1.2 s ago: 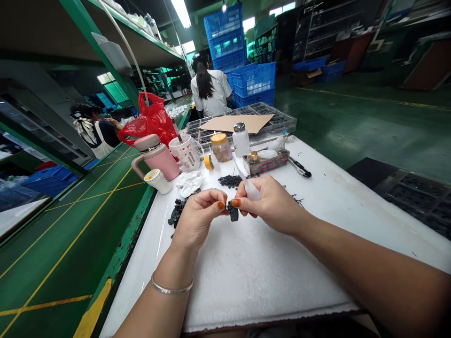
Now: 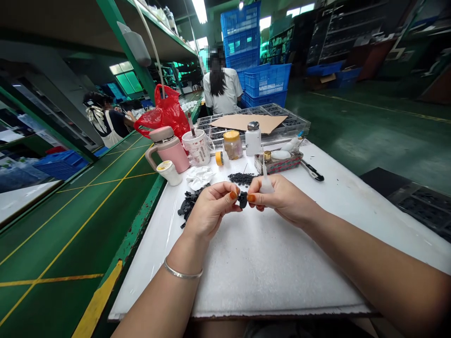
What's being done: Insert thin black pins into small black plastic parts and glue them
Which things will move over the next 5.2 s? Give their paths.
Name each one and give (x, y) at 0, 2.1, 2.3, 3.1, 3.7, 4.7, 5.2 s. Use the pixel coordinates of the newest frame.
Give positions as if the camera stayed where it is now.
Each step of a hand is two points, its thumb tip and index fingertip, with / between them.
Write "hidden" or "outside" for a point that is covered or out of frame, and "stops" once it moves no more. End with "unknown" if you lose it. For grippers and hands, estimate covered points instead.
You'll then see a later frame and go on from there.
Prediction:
white glue squeeze bottle: (266, 185) hidden (258, 187) (274, 185) (284, 197) (274, 174) (266, 185)
small black plastic part: (242, 199) hidden (244, 190) (251, 214) stops
small black plastic part: hidden hidden hidden hidden (206, 198) (233, 220) (234, 194)

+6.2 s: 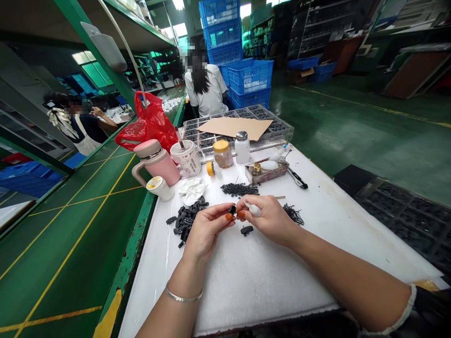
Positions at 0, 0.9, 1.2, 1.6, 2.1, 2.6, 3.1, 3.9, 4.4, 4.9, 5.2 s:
white glue squeeze bottle: (254, 209) (254, 213) (253, 215) (248, 219) (250, 214) (260, 188) (277, 186) (274, 189) (274, 190) (273, 190) (280, 176)
left hand: (234, 215)/(234, 206) (230, 214)/(227, 206) (232, 214)/(229, 207) (236, 217)/(231, 209) (236, 217)/(235, 211) (232, 213)/(231, 209) (233, 215)/(232, 211) stops
right hand: (241, 213)/(239, 216) (244, 214)/(236, 212) (243, 215)/(242, 211) (245, 220)/(243, 217) (235, 220)/(242, 214) (253, 190)/(250, 185) (267, 191)/(271, 185) (271, 190)/(268, 188) (269, 191)/(267, 188) (269, 191)/(268, 189) (280, 172)/(279, 173)

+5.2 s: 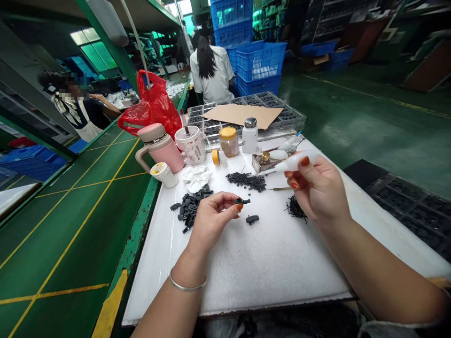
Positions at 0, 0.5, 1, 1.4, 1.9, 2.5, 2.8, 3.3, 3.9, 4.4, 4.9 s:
white glue squeeze bottle: (295, 162) (259, 199) (264, 195) (292, 173) (291, 172) (281, 179) (280, 179) (284, 174) (282, 182) (285, 187) (284, 194)
small black plastic part: (240, 201) (243, 196) (248, 193) (276, 172) (275, 171) (262, 178) (261, 178) (268, 173) (266, 180) (273, 185) (272, 191)
thin black pin: (247, 201) hidden hidden hidden hidden hidden hidden hidden hidden (262, 192) hidden
tiny black plastic fitting: hidden hidden hidden hidden hidden hidden hidden hidden (249, 187) (249, 191) (256, 197)
left hand: (243, 205)/(240, 202) (242, 202)/(237, 200) (244, 204)/(238, 201) (226, 194)/(222, 192) (259, 186)/(253, 182) (256, 182)/(251, 180) (252, 184)/(248, 183) (248, 196)/(253, 192) (250, 187)/(246, 182) (252, 192)/(246, 186) (261, 197)/(255, 193)
right hand: (297, 158)/(294, 160) (240, 206)/(243, 200) (244, 198)/(247, 201) (266, 175)/(272, 181) (269, 174)/(272, 180) (258, 183)/(261, 185) (259, 182)/(261, 185) (264, 175)/(266, 181) (263, 184)/(263, 189) (268, 190)/(267, 194) (269, 197)/(270, 202)

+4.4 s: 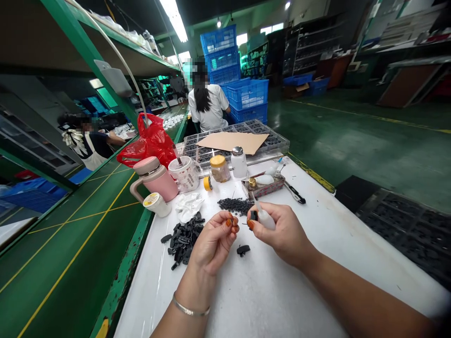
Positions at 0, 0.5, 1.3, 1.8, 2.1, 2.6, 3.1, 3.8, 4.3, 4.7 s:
white glue squeeze bottle: (265, 218) (264, 226) (263, 230) (266, 226) (266, 225) (267, 226) (267, 227) (264, 234) stops
small black plastic part: (254, 216) (253, 223) (251, 228) (253, 223) (253, 223) (253, 224) (254, 224) (251, 226) stops
tiny black plastic fitting: (233, 223) (238, 230) (240, 235) (235, 229) (236, 230) (238, 231) (238, 233) stops
left hand: (235, 224)/(230, 217) (243, 230)/(238, 225) (244, 233)/(243, 231) (238, 227)/(234, 222) (239, 228)/(236, 221) (240, 229)/(237, 222) (241, 229)/(238, 228) (246, 234)/(243, 233) (246, 233)/(243, 234) (245, 230)/(243, 231)
right hand: (249, 222)/(250, 226) (250, 230)/(252, 234) (252, 234)/(250, 238) (253, 229)/(253, 234) (252, 228)/(252, 232) (253, 230)/(251, 233) (253, 230)/(252, 233) (253, 237)/(249, 240) (252, 237)/(248, 239) (251, 234)/(248, 237)

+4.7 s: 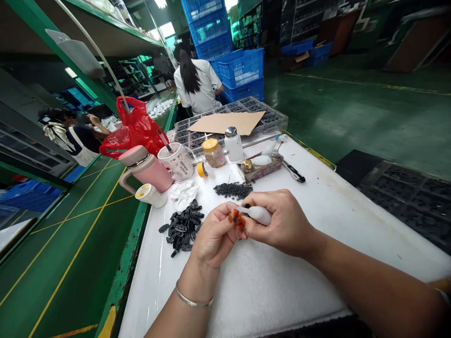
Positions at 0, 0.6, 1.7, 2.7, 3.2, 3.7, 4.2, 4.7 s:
white glue squeeze bottle: (258, 214) (253, 211) (258, 205) (254, 200) (256, 195) (259, 186) (267, 181) (277, 193)
small black plastic part: (245, 207) (241, 207) (234, 201) (234, 197) (236, 199) (242, 225) stops
left hand: (239, 215)/(238, 215) (240, 211)/(240, 211) (232, 207)/(230, 205) (232, 204)/(228, 199) (234, 207)/(228, 196) (238, 223)/(237, 218) (198, 217)/(201, 210) (194, 203)/(193, 201)
right hand: (246, 218)/(243, 222) (244, 214)/(242, 215) (244, 207)/(245, 212) (238, 204)/(243, 211) (235, 206)/(239, 200) (243, 191)/(246, 193) (255, 189)/(258, 190) (280, 204)/(276, 206)

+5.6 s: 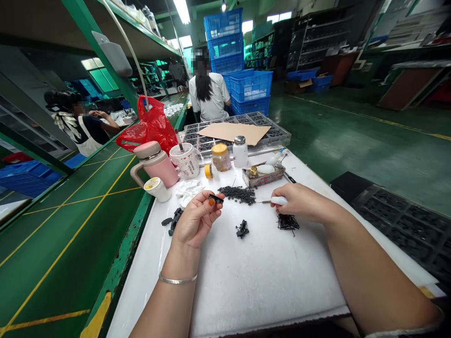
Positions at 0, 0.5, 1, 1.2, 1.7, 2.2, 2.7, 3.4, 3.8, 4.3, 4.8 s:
white glue squeeze bottle: (278, 201) (278, 198) (276, 195) (273, 203) (269, 208) (264, 219) (256, 213) (262, 207) (260, 198) (258, 197) (257, 202)
small black plastic part: (216, 199) (222, 201) (236, 207) (240, 210) (240, 207) (239, 205) (237, 201) stops
thin black pin: hidden (267, 212) (249, 206) (247, 206) hidden hidden hidden hidden hidden hidden hidden
left hand: (217, 200)/(213, 195) (221, 200)/(219, 196) (238, 208)/(240, 199) (243, 211)/(243, 200) (242, 212)/(242, 200) (241, 210)/(241, 200) (238, 209)/(239, 198) (238, 209)/(232, 194) (238, 208)/(234, 195) stops
right hand: (283, 210)/(277, 210) (274, 208)/(277, 208) (252, 200)/(253, 199) (251, 203)/(250, 203) (250, 207)/(250, 207) (249, 210)/(245, 213) (244, 211)/(240, 215) (246, 208)/(247, 208) (239, 205)/(246, 205) (236, 204)/(242, 203) (242, 202)/(242, 207)

